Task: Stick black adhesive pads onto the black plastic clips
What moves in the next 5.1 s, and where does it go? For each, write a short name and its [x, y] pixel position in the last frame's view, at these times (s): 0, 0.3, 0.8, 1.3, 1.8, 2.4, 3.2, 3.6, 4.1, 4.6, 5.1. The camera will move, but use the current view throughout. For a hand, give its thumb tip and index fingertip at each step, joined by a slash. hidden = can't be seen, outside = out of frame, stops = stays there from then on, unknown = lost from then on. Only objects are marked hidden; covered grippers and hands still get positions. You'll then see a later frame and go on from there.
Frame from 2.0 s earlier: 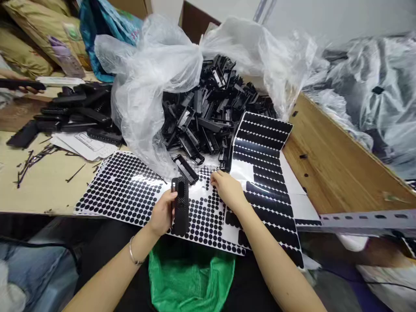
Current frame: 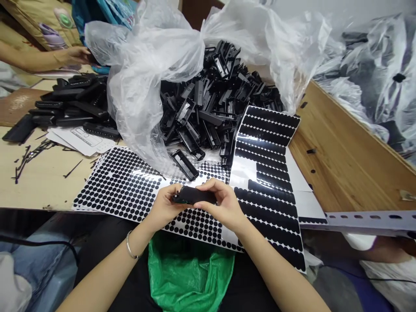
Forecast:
black plastic clip: [194, 196] [193, 255] hidden hidden hidden hidden hidden hidden hidden hidden hidden
black plastic clip: [185, 166] [185, 166] [181, 168] [179, 179] [196, 181] [191, 184] [188, 184] [190, 186] [189, 187] [192, 189] [193, 189]
left hand: [199, 204]/[190, 198] [196, 269]/[189, 255] [187, 193]/[191, 182] [186, 188]/[185, 185] [195, 196]/[196, 176] [200, 192]/[198, 181] [199, 194]/[195, 184] [198, 196]/[196, 187] [200, 197]/[196, 191] [200, 203]/[199, 195] [199, 200]/[200, 193]
right hand: [192, 205]/[195, 191] [207, 183]/[200, 172] [192, 191]/[188, 190] [217, 176]/[212, 177] [207, 176]/[208, 178] [198, 185]/[199, 190] [198, 185]/[197, 190] [197, 185]/[197, 190] [194, 187]/[200, 192] [191, 193]/[185, 185] [248, 181]/[245, 175]

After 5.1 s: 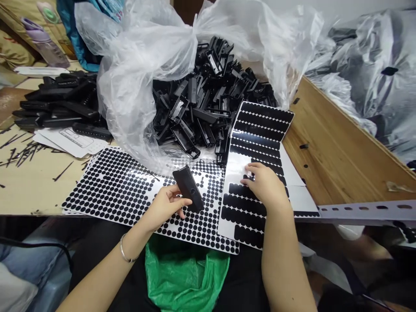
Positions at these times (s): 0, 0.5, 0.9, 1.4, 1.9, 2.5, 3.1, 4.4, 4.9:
oblong black adhesive pad: [249, 177] [249, 179] [248, 180] [244, 161] [198, 190] [195, 190] [194, 190] [190, 190] [190, 190]
left hand: [194, 198]/[195, 192] [195, 199]/[195, 192] [195, 198]/[196, 191] [193, 193]/[192, 184] [195, 196]/[197, 183] [192, 192]/[194, 179] [191, 190]/[192, 178] [189, 189]/[190, 178] [188, 188]/[189, 179]
right hand: [244, 178]/[241, 172] [249, 183]/[246, 180] [248, 182]/[247, 182] [247, 160]/[251, 162] [199, 192]/[201, 186] [198, 192]/[200, 190] [198, 192]/[203, 190] [195, 192]/[205, 191] [196, 191]/[207, 193]

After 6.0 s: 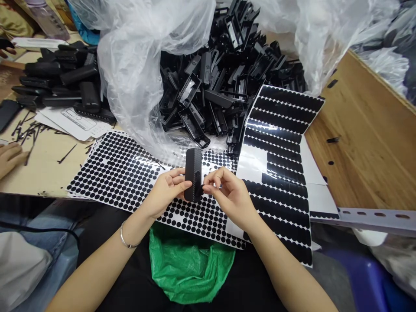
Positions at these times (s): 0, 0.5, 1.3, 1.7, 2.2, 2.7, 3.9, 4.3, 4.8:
right hand: [205, 184]/[218, 188] [205, 184]/[218, 188] [206, 181]/[220, 187] [205, 185]/[217, 189] [205, 184]/[219, 189] [205, 185]/[218, 191] [202, 187]/[215, 191] [199, 191]/[212, 189] [198, 192]/[210, 184]

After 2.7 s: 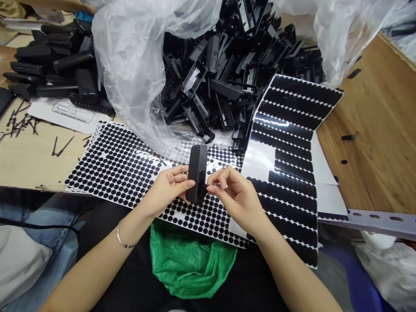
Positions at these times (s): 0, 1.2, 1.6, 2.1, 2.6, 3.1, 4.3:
black plastic clip: [197, 174] [198, 176] [198, 176] [198, 175] [204, 179] [204, 181] [205, 170]
left hand: [201, 184]/[200, 170] [200, 182]/[201, 172] [200, 183]/[201, 172] [199, 185]/[202, 172] [203, 189]/[207, 176] [202, 190]/[206, 178] [204, 185]/[208, 164]
right hand: [210, 184]/[224, 191] [207, 186]/[220, 191] [203, 191]/[218, 189] [202, 191]/[216, 183] [198, 198]/[216, 153] [198, 196]/[190, 167] [201, 190]/[203, 157]

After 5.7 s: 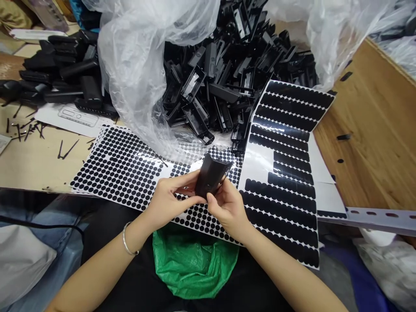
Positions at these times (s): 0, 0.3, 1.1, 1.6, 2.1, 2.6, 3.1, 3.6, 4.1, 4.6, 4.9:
black plastic clip: [212, 177] [211, 176] [210, 176] [190, 242] hidden hidden hidden hidden hidden hidden hidden
black plastic clip: [198, 125] [198, 125] [198, 125] [198, 125] [207, 140] [220, 171] [185, 155] [201, 172] [200, 173] [200, 174] [203, 178]
left hand: [207, 199]/[207, 169] [205, 199]/[205, 166] [198, 191]/[205, 162] [173, 263]/[194, 236] [188, 214]/[202, 184] [208, 195]/[202, 156] [179, 160]/[181, 155] [203, 176]/[200, 170] [206, 179]/[199, 172] [206, 180]/[199, 174] [209, 185]/[202, 177]
right hand: [206, 192]/[201, 176] [203, 191]/[201, 176] [197, 192]/[199, 163] [223, 153]/[216, 149] [214, 154]/[210, 147] [234, 166]/[230, 156] [210, 170]/[205, 173] [212, 169]/[211, 173] [206, 172]/[206, 175] [204, 175]/[209, 182] [205, 180]/[212, 160]

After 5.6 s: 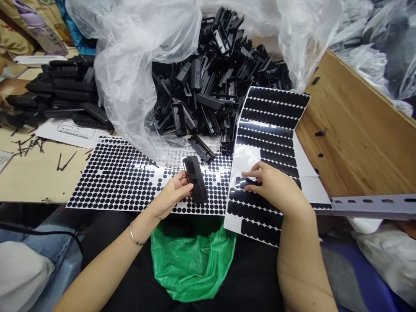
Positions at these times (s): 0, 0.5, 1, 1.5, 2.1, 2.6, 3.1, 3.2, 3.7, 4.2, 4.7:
black plastic clip: [195, 179] [195, 180] [193, 191] [194, 195] stops
oblong black adhesive pad: [246, 181] [246, 182] [223, 179] [203, 183] stops
left hand: [198, 181]/[198, 172] [198, 182]/[198, 174] [201, 188]/[198, 181] [202, 192]/[199, 186] stops
right hand: [246, 183]/[242, 178] [241, 184]/[239, 182] [228, 169]/[228, 174] [205, 176]/[205, 181] stops

